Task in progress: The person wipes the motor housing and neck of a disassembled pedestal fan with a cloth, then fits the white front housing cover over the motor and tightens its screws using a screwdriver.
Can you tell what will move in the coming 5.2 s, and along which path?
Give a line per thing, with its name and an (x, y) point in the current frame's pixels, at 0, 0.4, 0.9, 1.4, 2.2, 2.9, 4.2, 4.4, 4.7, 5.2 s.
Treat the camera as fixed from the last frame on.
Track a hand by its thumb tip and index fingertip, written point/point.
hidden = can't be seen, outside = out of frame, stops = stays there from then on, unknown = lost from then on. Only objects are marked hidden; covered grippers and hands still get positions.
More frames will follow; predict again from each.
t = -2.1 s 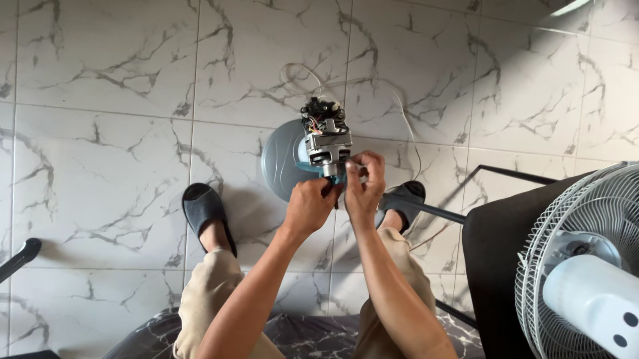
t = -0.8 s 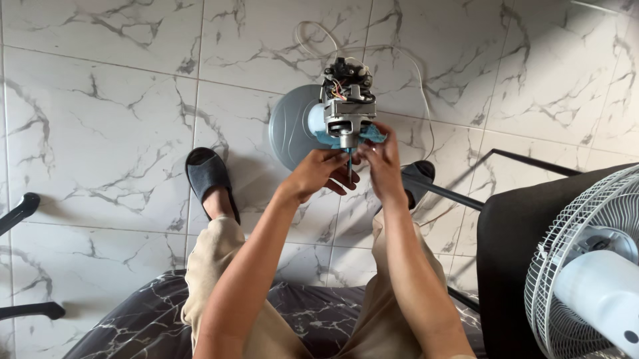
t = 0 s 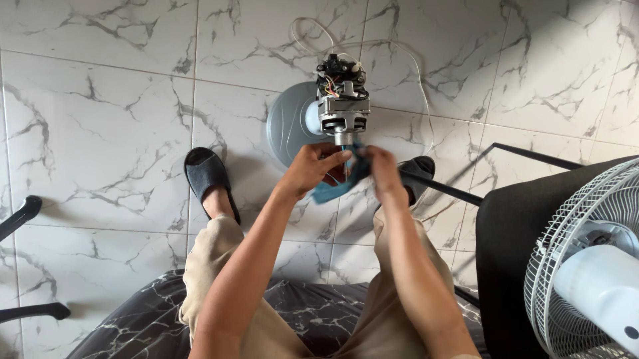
teal cloth: (347, 173) (361, 158) (364, 157) (353, 152) (345, 145) (348, 142) (341, 178) (340, 154) stops
left hand: (348, 152)/(347, 161) (346, 147)/(345, 157) (348, 151)/(341, 160) (339, 147)/(343, 159) (340, 147)/(341, 159) (343, 144)/(345, 158) (340, 158)/(337, 150) (332, 132)/(324, 127) (329, 131)/(325, 140) (332, 131)/(328, 142)
right hand: (365, 150)/(358, 155) (376, 140)/(373, 139) (379, 136)/(380, 131) (356, 140)/(359, 116) (348, 147)/(347, 134) (355, 145)/(353, 133) (390, 159)/(384, 145) (381, 138)/(387, 131) (345, 143)/(342, 140) (349, 142)/(352, 137)

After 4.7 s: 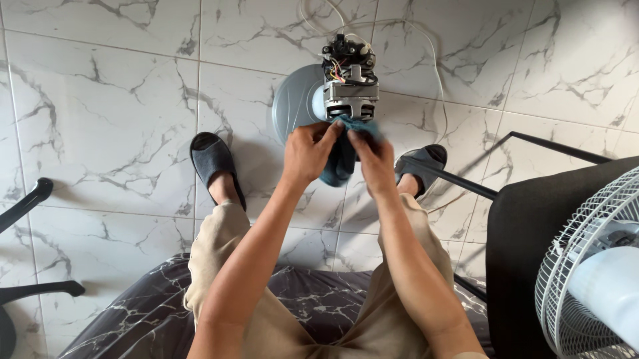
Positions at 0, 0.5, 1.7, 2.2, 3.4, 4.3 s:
left hand: (338, 124)/(333, 133) (341, 124)/(336, 135) (348, 125)/(334, 150) (351, 127)/(333, 153) (347, 125)/(337, 142) (357, 177)/(346, 180)
right hand: (354, 135)/(351, 132) (359, 136)/(362, 130) (361, 135)/(359, 134) (361, 134)/(360, 131) (358, 132)/(354, 133) (357, 159)/(354, 151)

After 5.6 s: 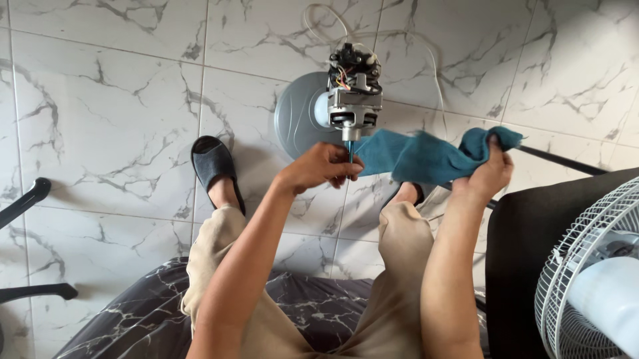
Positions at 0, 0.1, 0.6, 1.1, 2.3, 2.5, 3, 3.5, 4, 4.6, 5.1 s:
teal cloth: (429, 157) (423, 150) (367, 123) (364, 114) (390, 123) (387, 123) (390, 123) (385, 126) stops
left hand: (359, 167)/(360, 168) (360, 171)/(359, 174) (361, 174)/(366, 172) (368, 175)/(366, 172) (367, 172)/(367, 171) (367, 166)/(358, 164) (364, 171)/(356, 156) (365, 174)/(361, 147) stops
right hand: (495, 134)/(495, 137) (478, 130)/(476, 125) (361, 136)/(368, 109) (351, 139)/(348, 116) (404, 127)/(396, 122) (401, 125)/(391, 120) (402, 128)/(393, 120) (396, 126)/(386, 121) stops

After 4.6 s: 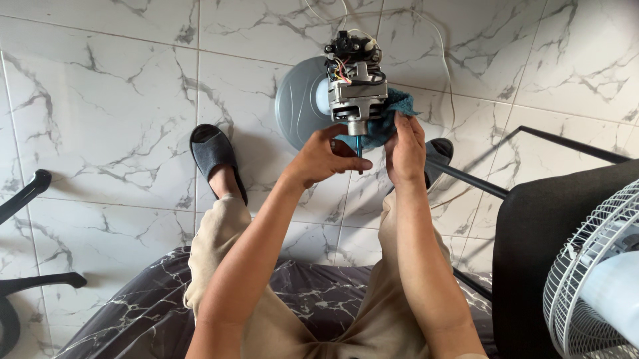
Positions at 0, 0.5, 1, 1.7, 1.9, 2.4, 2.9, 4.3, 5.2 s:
teal cloth: (387, 116) (386, 116) (386, 116) (384, 122) (383, 126) (373, 145) (367, 138) (362, 144) (363, 144)
left hand: (365, 167)/(362, 136) (362, 165)/(362, 133) (360, 164)/(357, 130) (363, 164)/(366, 129) (363, 163)/(356, 131) (358, 163)/(361, 133) (353, 160)/(360, 132) (352, 161)/(356, 131) (366, 159)/(356, 136)
right hand: (402, 114)/(391, 109) (400, 115)/(390, 108) (399, 113)/(389, 106) (395, 115)/(388, 107) (393, 118)/(385, 109) (380, 133)/(372, 127) (368, 138)/(371, 134) (371, 127)/(368, 124) (372, 125)/(364, 129)

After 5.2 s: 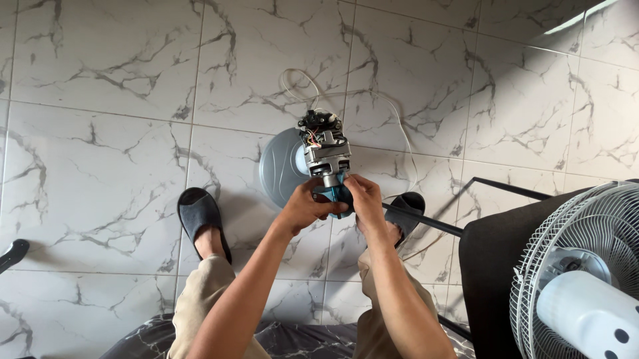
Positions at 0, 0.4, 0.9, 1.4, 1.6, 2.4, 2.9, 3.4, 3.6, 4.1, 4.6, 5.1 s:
left hand: (344, 208)/(334, 189) (345, 205)/(338, 209) (340, 208)/(337, 208) (339, 206)/(342, 209) (339, 206)/(343, 210) (333, 209)/(341, 206) (340, 209)/(336, 199) (333, 217)/(341, 201) (342, 219)/(338, 196) (335, 217)/(339, 190) (328, 215)/(337, 187) (337, 217)/(333, 188)

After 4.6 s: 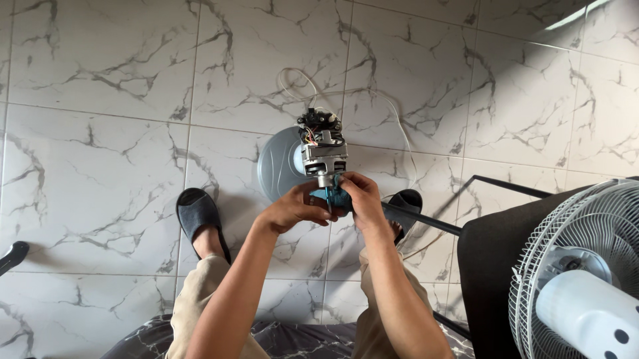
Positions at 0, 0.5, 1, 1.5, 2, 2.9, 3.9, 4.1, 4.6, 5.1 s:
left hand: (326, 216)/(336, 187) (335, 218)/(332, 189) (332, 215)/(332, 187) (322, 209)/(325, 186) (327, 208)/(336, 184) (346, 218)/(334, 185) (333, 220)/(325, 217) (344, 218)/(332, 213) (334, 219)/(332, 212) (328, 215)/(341, 201)

